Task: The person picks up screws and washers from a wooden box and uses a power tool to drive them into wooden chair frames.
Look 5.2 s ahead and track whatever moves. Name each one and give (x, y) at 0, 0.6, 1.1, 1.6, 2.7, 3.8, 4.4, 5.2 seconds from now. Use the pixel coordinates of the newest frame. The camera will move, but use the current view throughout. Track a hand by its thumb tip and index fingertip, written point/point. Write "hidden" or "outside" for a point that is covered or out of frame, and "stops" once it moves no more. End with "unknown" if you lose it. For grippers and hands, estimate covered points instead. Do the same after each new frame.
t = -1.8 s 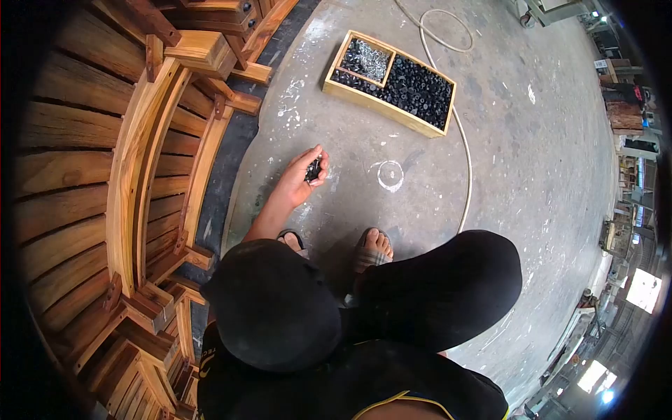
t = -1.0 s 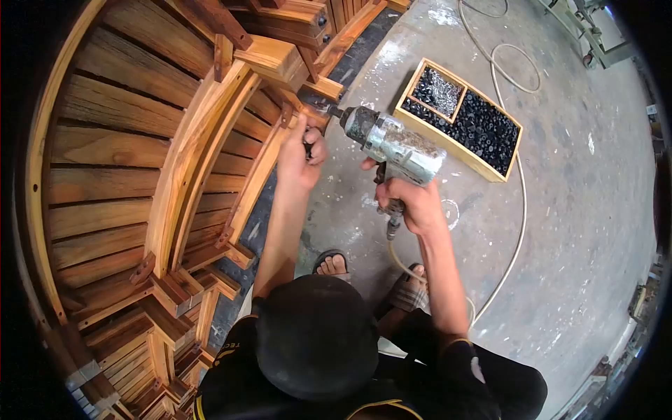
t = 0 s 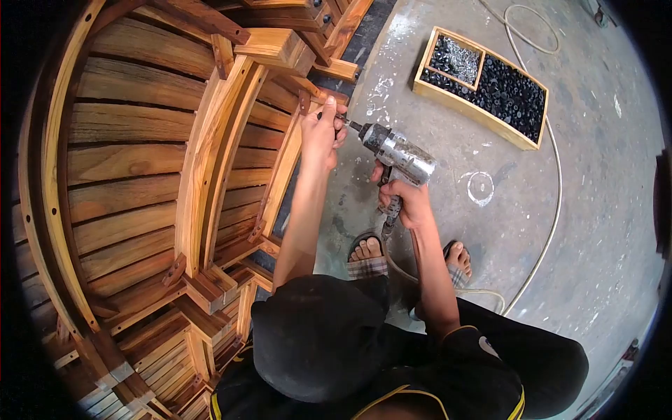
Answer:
silver pneumatic screwdriver: (399, 154) (402, 155) (414, 153) (405, 155) (399, 151) (401, 130) stops
handful of black washers and screws: (335, 134) (344, 136) (334, 152) (320, 138) (339, 137) (350, 125) stops
left hand: (331, 97)/(344, 111) (328, 104)/(343, 114) (324, 128)/(338, 127) (313, 118)/(325, 118) (342, 112)/(351, 118) (351, 105)/(358, 102) stops
right hand: (388, 189)/(381, 165) (391, 189)/(384, 170) (401, 190)/(395, 166) (395, 193)/(388, 171) (387, 182)/(385, 168) (388, 148)/(387, 138) stops

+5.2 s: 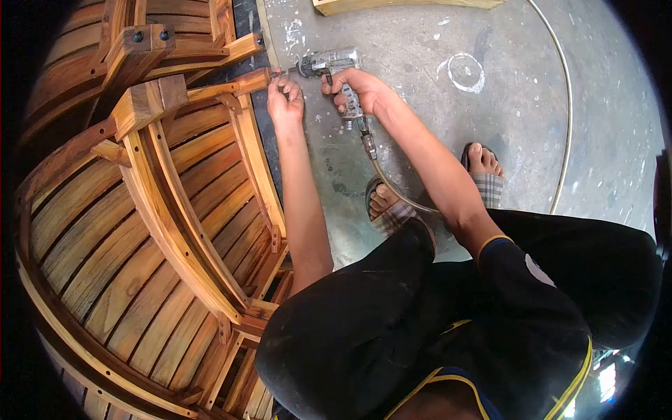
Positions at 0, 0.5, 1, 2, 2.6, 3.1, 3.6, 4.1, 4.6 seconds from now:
silver pneumatic screwdriver: (331, 63) (332, 63) (328, 63) (328, 63) (327, 63) (326, 63) (325, 62) (325, 62) (329, 84)
handful of black washers and screws: (285, 94) (306, 144) (305, 159) (284, 102) (294, 101) (282, 145) (284, 152) (279, 152) (273, 148)
left hand: (274, 75)/(277, 69) (295, 121)/(303, 114) (295, 141)/(302, 129) (286, 86)/(291, 86) (295, 86)/(295, 84) (261, 130)/(277, 118) (274, 135)/(280, 125) (260, 137)/(270, 130) (246, 131)/(263, 123)
right hand: (332, 89)/(326, 83) (331, 90)/(327, 81) (328, 89)/(323, 81) (328, 90)/(322, 82) (328, 91)/(322, 82) (328, 92)/(321, 82) (326, 91)/(318, 82) (326, 92)/(319, 81) (339, 122)/(328, 111)

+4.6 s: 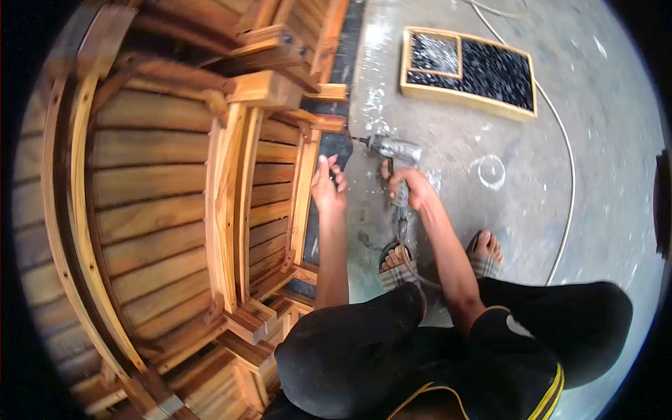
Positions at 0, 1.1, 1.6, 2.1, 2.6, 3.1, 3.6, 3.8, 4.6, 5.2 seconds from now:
silver pneumatic screwdriver: (395, 149) (392, 162) (396, 167) (386, 171) (379, 171) (377, 172) (381, 171) (384, 170) (383, 122) (379, 108)
handful of black washers and screws: (334, 180) (306, 165) (309, 175) (285, 168) (281, 173) (289, 174) (298, 169) (305, 167) (317, 126) (312, 128)
screw with black washer: hidden hidden hidden hidden hidden (290, 141) (298, 135) (304, 132) (308, 100) (301, 97)
left hand: (320, 157)/(334, 158) (286, 133)/(313, 127) (295, 159)/(309, 151) (273, 145)/(286, 134) (258, 145)/(282, 137) (266, 141)/(288, 134) (274, 135)/(295, 129) (282, 131)/(302, 128) (297, 100)/(311, 90) (303, 102)/(310, 91)
right hand: (391, 179)/(386, 168) (383, 211)/(370, 180) (386, 216)/(374, 191) (382, 217)/(371, 195) (375, 213)/(362, 189) (374, 213)/(361, 189) (379, 210)/(367, 185) (382, 209)/(369, 184) (381, 166)/(371, 146) (383, 151)/(372, 135)

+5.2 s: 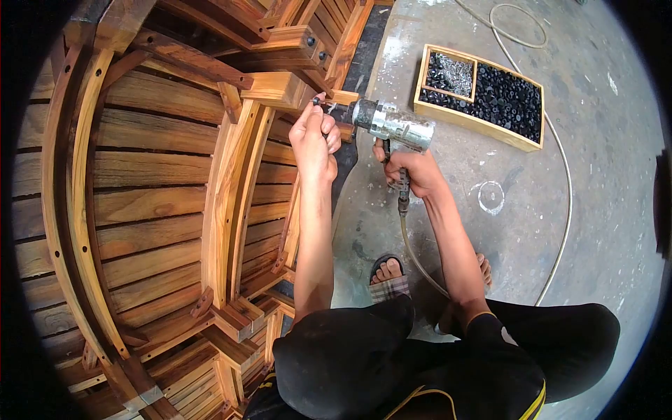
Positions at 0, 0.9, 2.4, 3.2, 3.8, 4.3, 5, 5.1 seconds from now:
silver pneumatic screwdriver: (394, 125) (395, 116) (364, 188) (390, 178) (387, 183) (385, 188) stops
handful of black washers and screws: (324, 135) (347, 200) (292, 189) (330, 206) (299, 175) (293, 180) (287, 182) (288, 183)
screw with black washer: hidden hidden hidden (303, 148) (291, 156) (287, 161) stops
left hand: (319, 108)/(327, 97) (348, 181)/(358, 174) (270, 159)/(288, 157) (323, 188)/(333, 183) (289, 160)/(300, 160) (280, 157)/(294, 151) (270, 158)/(287, 150) (269, 155)/(288, 150)
right hand: (391, 167)/(383, 151) (396, 157)/(388, 143) (368, 228)/(355, 203) (385, 220)/(374, 202) (382, 224)/(371, 204) (382, 230)/(370, 210) (382, 229)/(371, 208) (378, 229)/(366, 204)

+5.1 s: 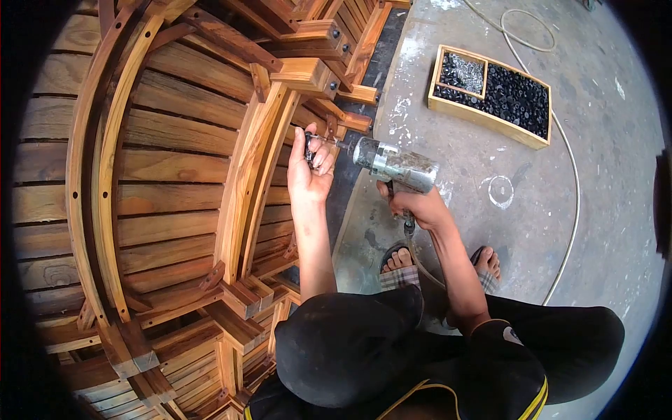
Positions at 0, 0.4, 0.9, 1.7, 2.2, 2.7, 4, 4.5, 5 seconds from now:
silver pneumatic screwdriver: (397, 165) (392, 164) (396, 161) (411, 140) (405, 108) (406, 102) (406, 87) stops
handful of black washers and screws: (310, 157) (314, 157) (316, 157) (338, 131) (336, 109) hidden (368, 210) (374, 216) (369, 224)
screw with black washer: (309, 135) (312, 134) (315, 134) (324, 100) (329, 79) hidden (325, 75) stops
left hand: (294, 131)/(312, 127) (298, 130)/(315, 125) (303, 132)/(317, 128) (329, 99)/(344, 98) (323, 79)/(338, 71) unknown
right hand: (393, 203)/(383, 179) (389, 201)/(381, 178) (396, 201)/(384, 175) (405, 178)/(399, 158) (400, 150)/(392, 132) (402, 146)/(395, 130) (411, 131)/(402, 115) (408, 133)/(398, 115) (405, 134)/(394, 115)

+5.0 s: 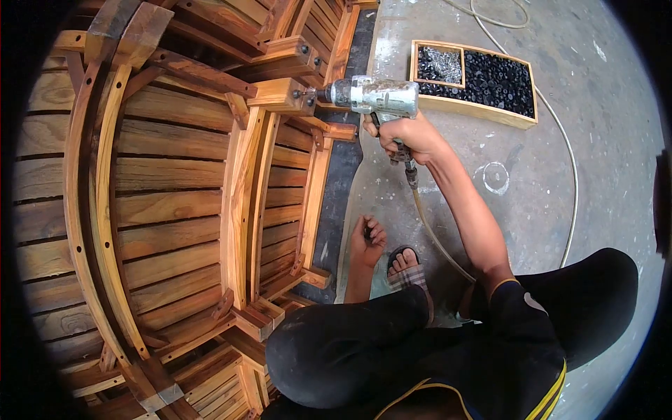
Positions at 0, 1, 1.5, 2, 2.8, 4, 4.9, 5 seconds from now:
silver pneumatic screwdriver: (376, 96) (359, 199) (357, 204) (370, 193) (375, 190) (385, 183) (378, 189) (379, 188)
handful of black washers and screws: (368, 232) (291, 213) (290, 228) (294, 212) (300, 206) (295, 198) stops
left hand: (362, 217)/(368, 217) (260, 191)/(280, 187) (268, 195)/(287, 204) (277, 173)/(296, 186) (275, 168)/(299, 174) (278, 185)/(295, 176) (273, 175)/(290, 171) (278, 176)/(294, 174)
right hand: (386, 142)/(372, 124) (370, 229)/(354, 204) (369, 234)/(356, 216) (380, 225)/(368, 206) (383, 221)/(367, 199) (387, 220)/(371, 199) (382, 224)/(369, 206) (383, 224)/(369, 207)

